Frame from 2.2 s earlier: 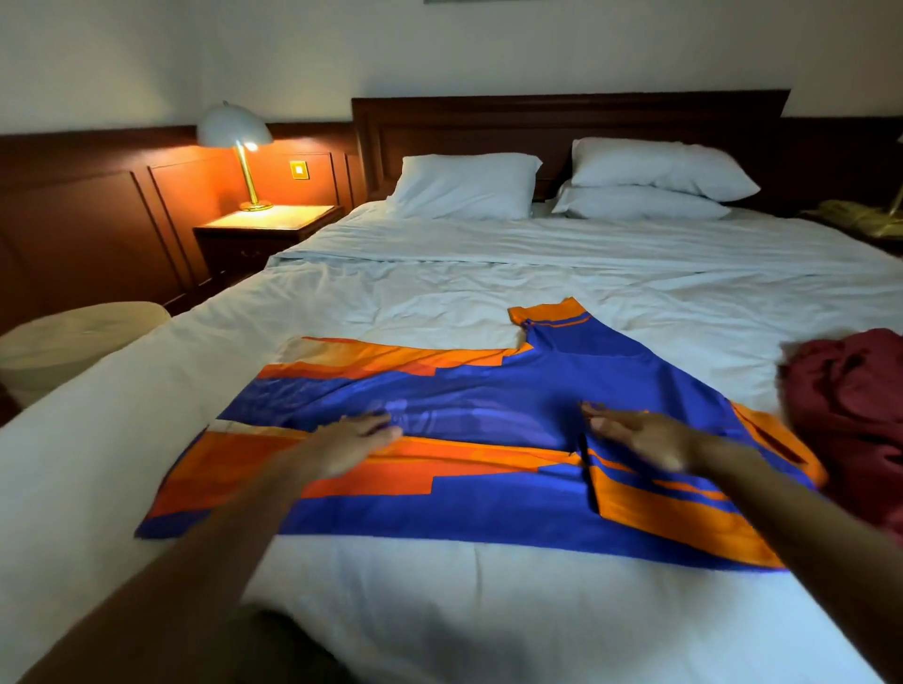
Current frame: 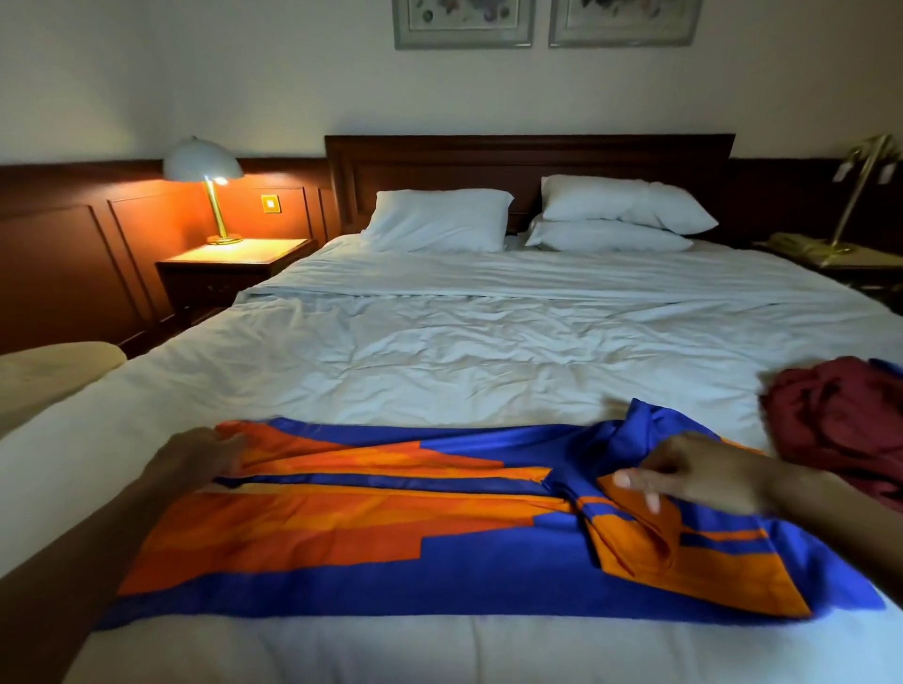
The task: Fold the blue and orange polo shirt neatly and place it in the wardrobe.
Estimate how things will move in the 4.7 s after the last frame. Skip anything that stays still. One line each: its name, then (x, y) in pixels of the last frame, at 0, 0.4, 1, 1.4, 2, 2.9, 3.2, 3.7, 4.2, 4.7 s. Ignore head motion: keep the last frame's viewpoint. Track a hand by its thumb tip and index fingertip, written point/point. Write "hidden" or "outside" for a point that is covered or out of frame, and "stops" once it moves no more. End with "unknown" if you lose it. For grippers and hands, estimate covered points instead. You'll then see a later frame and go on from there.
blue and orange polo shirt: (487, 515) (468, 516) (457, 523) (452, 524) (459, 520) (473, 523) (491, 528) (513, 519) (515, 516) (548, 518)
right hand: (618, 482)/(659, 514) (483, 491)/(473, 469) (485, 497)/(482, 491) (495, 489)/(481, 498) (460, 465)/(464, 438) (566, 445)/(549, 441) (691, 485)/(671, 474) (739, 514)/(761, 496) (726, 511)/(696, 501) (663, 450)/(675, 453)

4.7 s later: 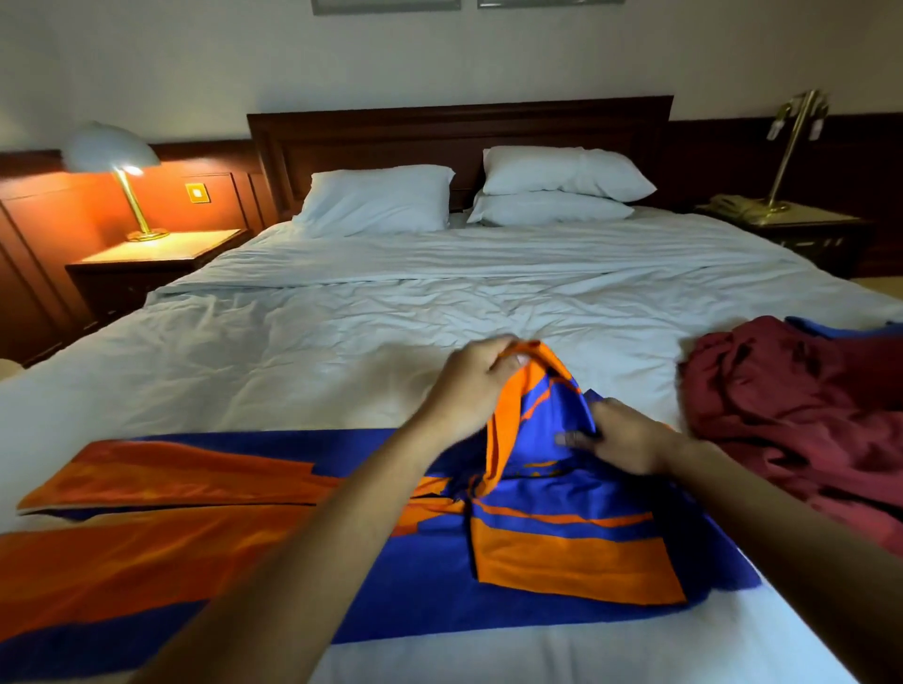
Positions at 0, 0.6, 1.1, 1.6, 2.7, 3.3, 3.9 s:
blue and orange polo shirt: (430, 522) (413, 522) (420, 524) (417, 527) (423, 526) (401, 532) (401, 537)
left hand: (526, 354)/(529, 370) (456, 377)/(436, 400) (470, 414)/(468, 371) (456, 478)/(463, 417) (444, 422)/(428, 435) (429, 464)/(427, 462) (453, 468)/(450, 436)
right hand: (557, 435)/(567, 438) (572, 417)/(570, 433) (562, 412)/(558, 425) (559, 432)/(560, 445) (578, 384)/(599, 378) (515, 455)/(513, 428) (520, 435)/(517, 429)

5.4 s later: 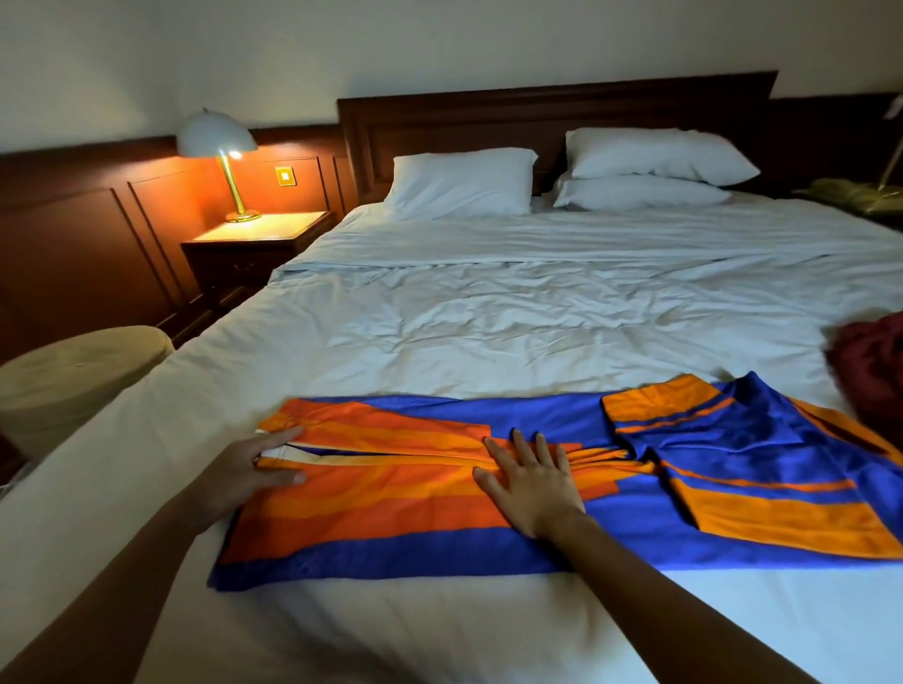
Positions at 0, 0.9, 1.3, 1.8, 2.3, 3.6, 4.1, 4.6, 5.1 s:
blue and orange polo shirt: (564, 479) (649, 482) (667, 479) (686, 466) (673, 490) (664, 494) (667, 483) (661, 482) (647, 473)
left hand: (313, 480)/(306, 431) (633, 446)/(614, 401) (549, 472)/(515, 437) (553, 475)/(514, 434) (517, 449)/(483, 422) (540, 503)/(514, 455) (563, 465)/(528, 432) (562, 461)/(531, 433) (551, 450)/(532, 434)
right hand: (476, 472)/(490, 433) (690, 443)/(677, 411) (680, 463)/(666, 447) (619, 513)/(617, 466) (607, 431)/(604, 413) (669, 471)/(652, 474) (768, 429)/(813, 414) (747, 433)/(781, 406) (739, 387)/(760, 377)

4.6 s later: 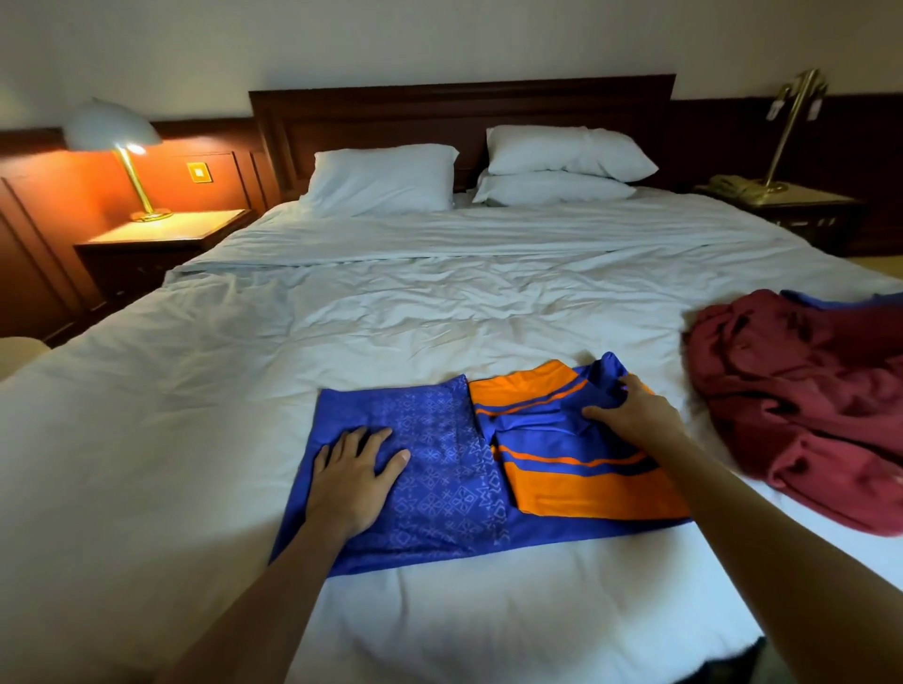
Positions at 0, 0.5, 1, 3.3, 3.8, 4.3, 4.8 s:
blue and orange polo shirt: (508, 465) (490, 458) (389, 487) (453, 492) (456, 488) (460, 506) (464, 489)
left hand: (404, 453)/(390, 427) (398, 443)/(391, 428) (239, 402)/(310, 406) (401, 401)/(354, 374) (362, 456)/(354, 434) (367, 441)/(365, 449) (370, 441)/(372, 422)
right hand: (586, 413)/(622, 386) (571, 370)/(593, 360) (291, 372)/(316, 351) (572, 483)/(583, 473) (551, 456)/(556, 419) (530, 445)/(550, 413) (549, 429)/(549, 401)

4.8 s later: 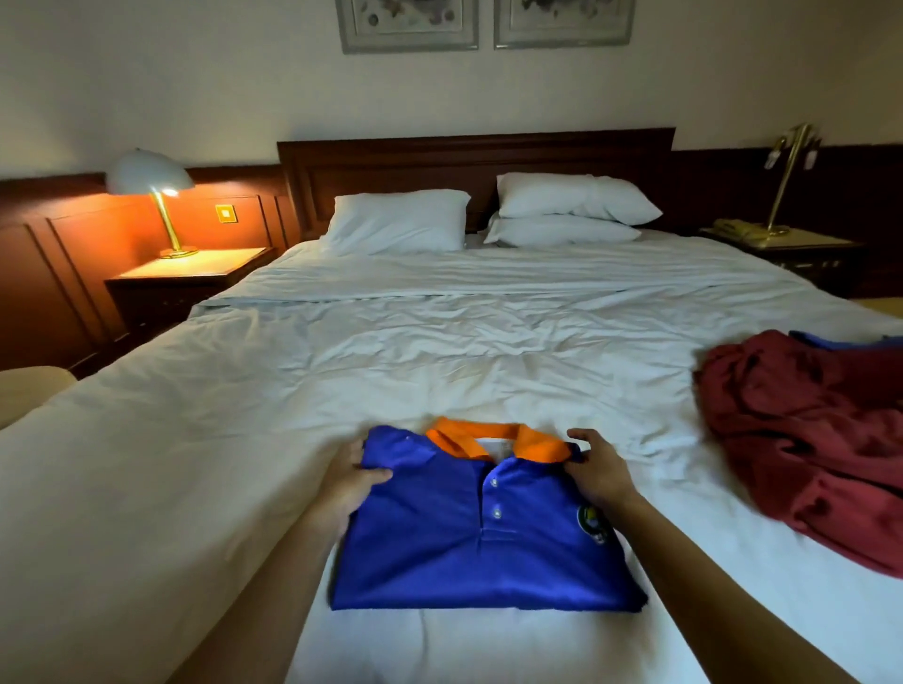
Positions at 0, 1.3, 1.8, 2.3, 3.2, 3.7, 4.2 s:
left hand: (391, 474)/(393, 455) (414, 436)/(441, 438) (403, 425)/(436, 427) (409, 420)/(413, 412) (417, 417)/(427, 408) (423, 426)/(422, 412) (441, 422)/(431, 424)
right hand: (566, 465)/(566, 437) (462, 433)/(476, 463) (461, 462)/(449, 440) (453, 440)/(462, 453) (507, 407)/(497, 411) (508, 411)/(522, 403) (485, 425)/(514, 435)

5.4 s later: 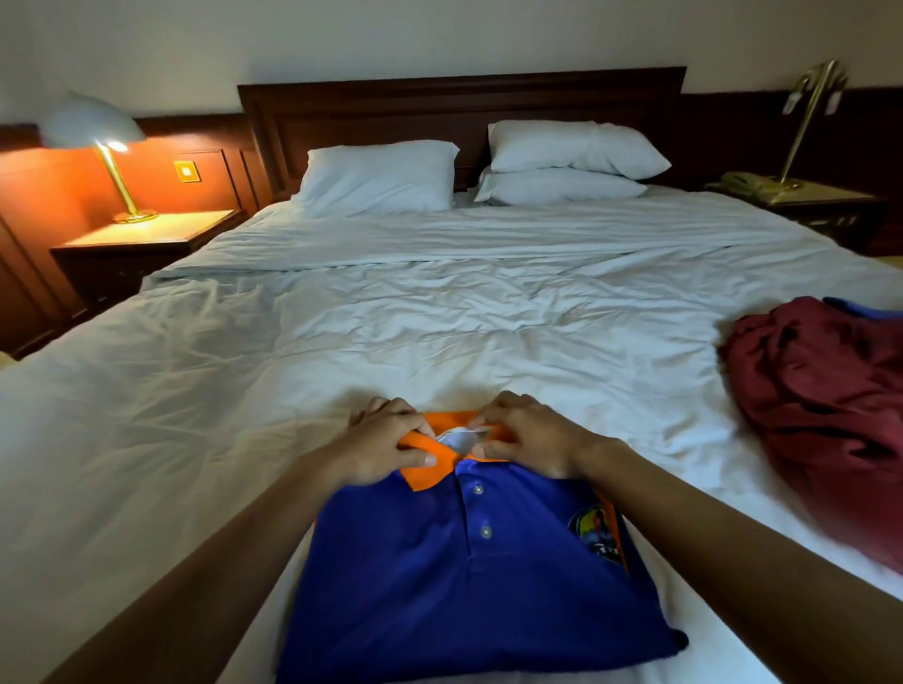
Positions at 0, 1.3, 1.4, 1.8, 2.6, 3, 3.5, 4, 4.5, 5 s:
blue and orange polo shirt: (468, 547) (470, 559) (471, 557) (472, 575) (476, 559) (465, 570) (461, 563) stops
left hand: (432, 455)/(436, 440) (373, 538)/(332, 487) (364, 557)/(329, 503) (340, 586)/(342, 558) (362, 495)/(343, 471) (440, 500)/(441, 504) (421, 500)/(427, 500) (420, 455)/(388, 439) (442, 461)/(401, 420) (420, 443)/(412, 429)
right hand: (473, 447)/(468, 427) (573, 632)/(581, 507) (573, 618)/(591, 521) (624, 596)/(622, 550) (586, 474)/(585, 457) (447, 496)/(495, 509) (456, 503)/(486, 506) (477, 490)/(487, 504) (484, 481)/(481, 483) (490, 481)/(486, 482)

